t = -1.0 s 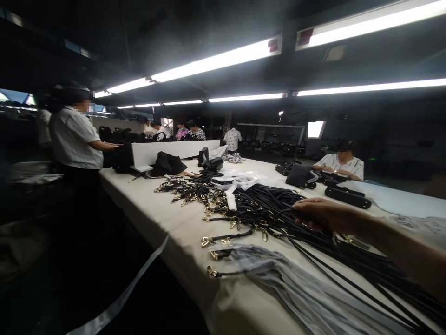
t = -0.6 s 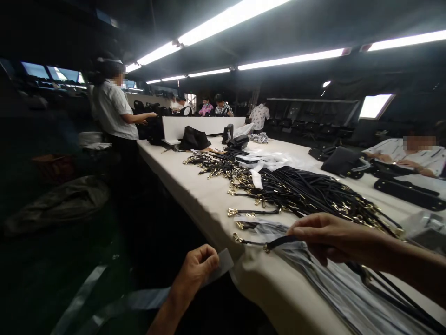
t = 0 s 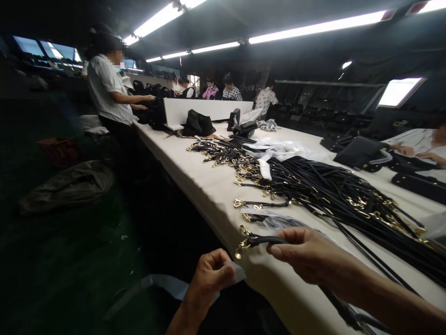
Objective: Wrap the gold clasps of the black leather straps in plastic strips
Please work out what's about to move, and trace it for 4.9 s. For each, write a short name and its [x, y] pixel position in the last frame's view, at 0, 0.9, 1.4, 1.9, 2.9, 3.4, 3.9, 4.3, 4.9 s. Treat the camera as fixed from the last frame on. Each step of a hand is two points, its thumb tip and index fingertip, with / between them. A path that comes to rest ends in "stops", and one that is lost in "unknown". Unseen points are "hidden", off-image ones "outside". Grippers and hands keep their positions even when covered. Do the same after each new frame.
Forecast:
black leather strap with gold clasps: [334, 301] [290, 274] [282, 281] [278, 283] [270, 275] [261, 274] [276, 282] [313, 276] [309, 279]
translucent plastic sleeve strip: [155, 282] [237, 292] [239, 296] [239, 291] [240, 281] [243, 288] [260, 290] [270, 297] [279, 278]
left hand: [233, 267]/[227, 275] [238, 267]/[235, 281] [235, 264]/[239, 301] unknown
right hand: [268, 249]/[273, 253] [304, 271]/[295, 305] [297, 277]/[291, 317] [288, 276]/[284, 313] [281, 268]/[277, 300] [269, 273]/[286, 302] [278, 294]/[282, 293] [336, 273]/[359, 291] [341, 294]/[343, 309]

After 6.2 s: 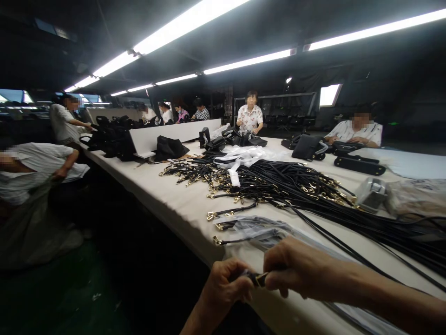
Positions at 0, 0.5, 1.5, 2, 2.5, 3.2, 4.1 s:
black leather strap with gold clasps: [261, 279] [259, 259] [259, 260] [260, 267] [334, 255] [303, 283] [340, 262]
translucent plastic sleeve strip: [246, 276] [248, 266] [231, 301] [250, 279] [248, 275] [248, 279] [245, 281]
left hand: [254, 279]/[253, 280] [250, 270]/[248, 264] [239, 262]/[241, 263] [252, 262]/[250, 276] [245, 262]/[250, 256] [246, 286]/[244, 278] [248, 288]/[247, 288]
right hand: [274, 281]/[275, 289] [264, 260]/[272, 265] [275, 260]/[279, 265] [271, 266]/[276, 271] [259, 277]/[256, 281] [263, 266]/[272, 277] [261, 276]/[270, 283]

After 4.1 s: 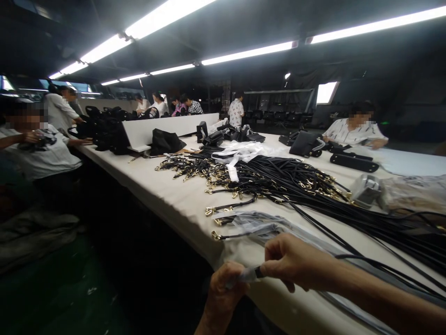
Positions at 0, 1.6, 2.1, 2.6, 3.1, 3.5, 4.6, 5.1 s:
black leather strap with gold clasps: [341, 257] [206, 195] [177, 172] [80, 120] [216, 135] [243, 129] [360, 291] [331, 252]
translucent plastic sleeve strip: [245, 276] hidden [81, 292] [104, 244] [196, 258] [219, 224] [350, 288] [324, 250]
right hand: [263, 272]/[271, 278] [289, 87]/[303, 103] unknown

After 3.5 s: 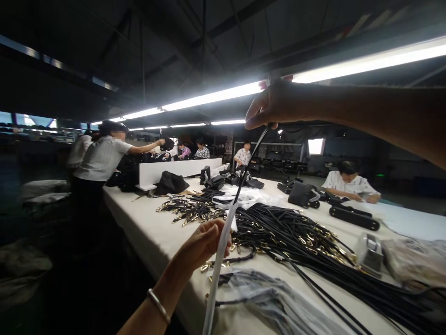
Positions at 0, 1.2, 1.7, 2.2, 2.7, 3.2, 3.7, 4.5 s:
black leather strap with gold clasps: [237, 197] outside outside hidden hidden hidden hidden hidden
translucent plastic sleeve strip: [217, 274] outside outside hidden hidden hidden hidden hidden
black leather strap with gold clasps: hidden hidden hidden hidden [286, 256] [255, 250] [264, 264] [264, 250]
left hand: [221, 231]/[229, 237] [223, 298]/[215, 297] [257, 287]/[259, 278] [273, 298]/[272, 289] [231, 231]/[234, 229] [235, 229]/[233, 226] [230, 222]/[228, 224] [209, 240]/[208, 241]

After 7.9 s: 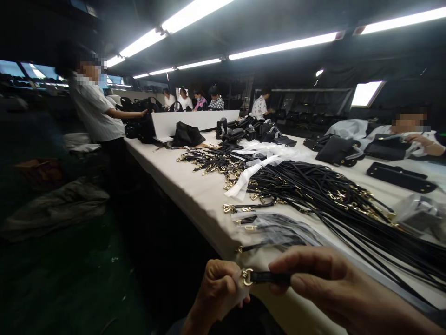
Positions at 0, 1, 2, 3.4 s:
black leather strap with gold clasps: [273, 277] [348, 252] outside [436, 298]
translucent plastic sleeve strip: [237, 290] [279, 284] [283, 284] [291, 277]
left hand: [230, 284]/[243, 295] [280, 291]/[275, 293] [290, 293]/[287, 257] [303, 296]/[299, 275]
right hand: [288, 283]/[271, 275] [293, 292]/[280, 277] [306, 301]/[292, 302] [309, 282]/[308, 286]

